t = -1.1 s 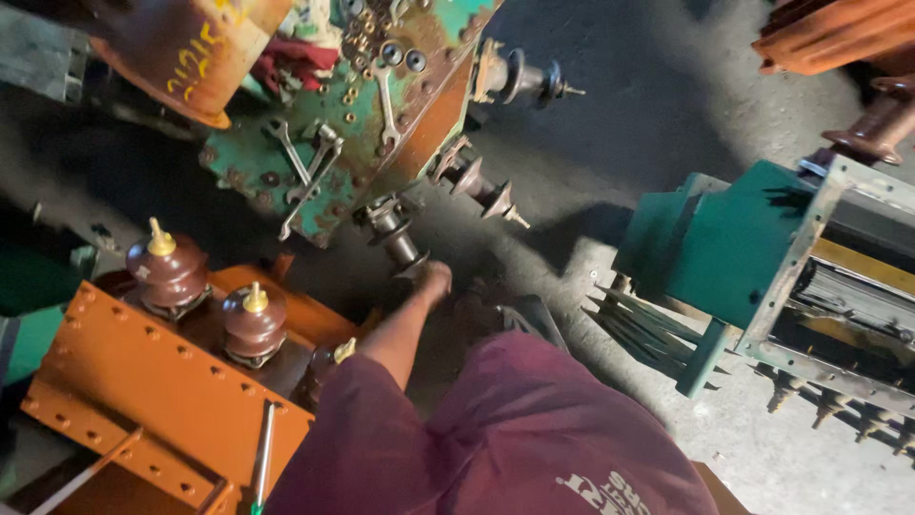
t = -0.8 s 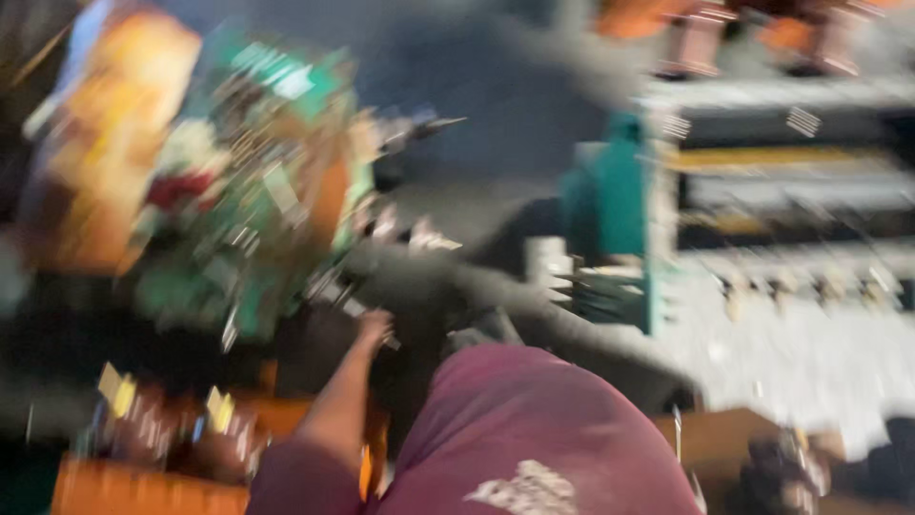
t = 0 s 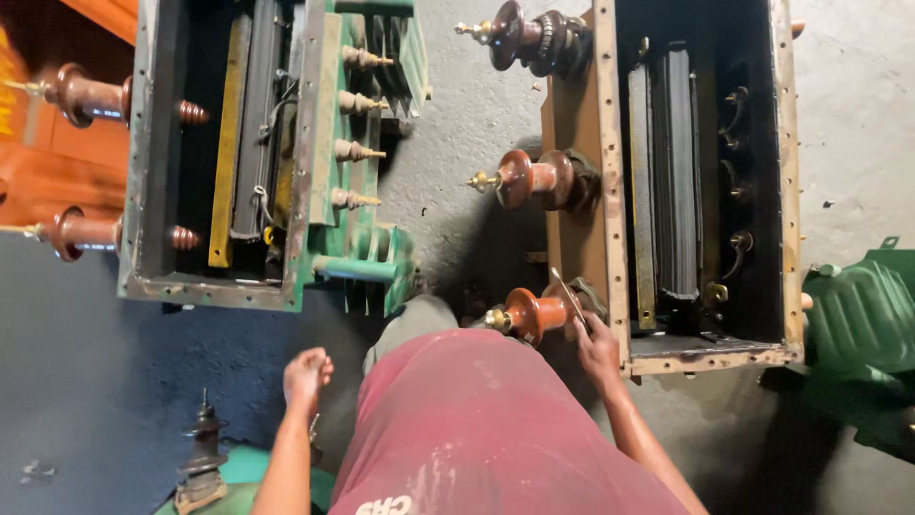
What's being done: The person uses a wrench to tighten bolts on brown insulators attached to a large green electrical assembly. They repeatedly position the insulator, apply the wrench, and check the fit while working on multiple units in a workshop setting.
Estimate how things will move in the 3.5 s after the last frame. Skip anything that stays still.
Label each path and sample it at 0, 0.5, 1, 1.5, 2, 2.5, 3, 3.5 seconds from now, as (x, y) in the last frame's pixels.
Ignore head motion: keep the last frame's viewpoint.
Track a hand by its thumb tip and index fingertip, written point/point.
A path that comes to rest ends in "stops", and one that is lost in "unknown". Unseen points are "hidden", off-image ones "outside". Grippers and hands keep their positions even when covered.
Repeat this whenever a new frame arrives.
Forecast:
metal wrench: (569, 299) (586, 347) (567, 383) (554, 356) (532, 323) (493, 315) (464, 301) (452, 294)
left hand: (326, 347)/(329, 346) (400, 154)/(398, 150) (452, 70)/(450, 60) (458, 48)/(451, 63) (461, 83)/(450, 83) (451, 81)/(444, 91) (440, 77)/(441, 86) (443, 88)/(442, 93)
right hand: (575, 319)/(576, 311) (583, 362)/(586, 356) (554, 393)/(557, 394) (543, 366)/(548, 366) (517, 331)/(519, 334) (474, 317)/(476, 321) (451, 301)/(452, 307) (445, 293)/(444, 301)

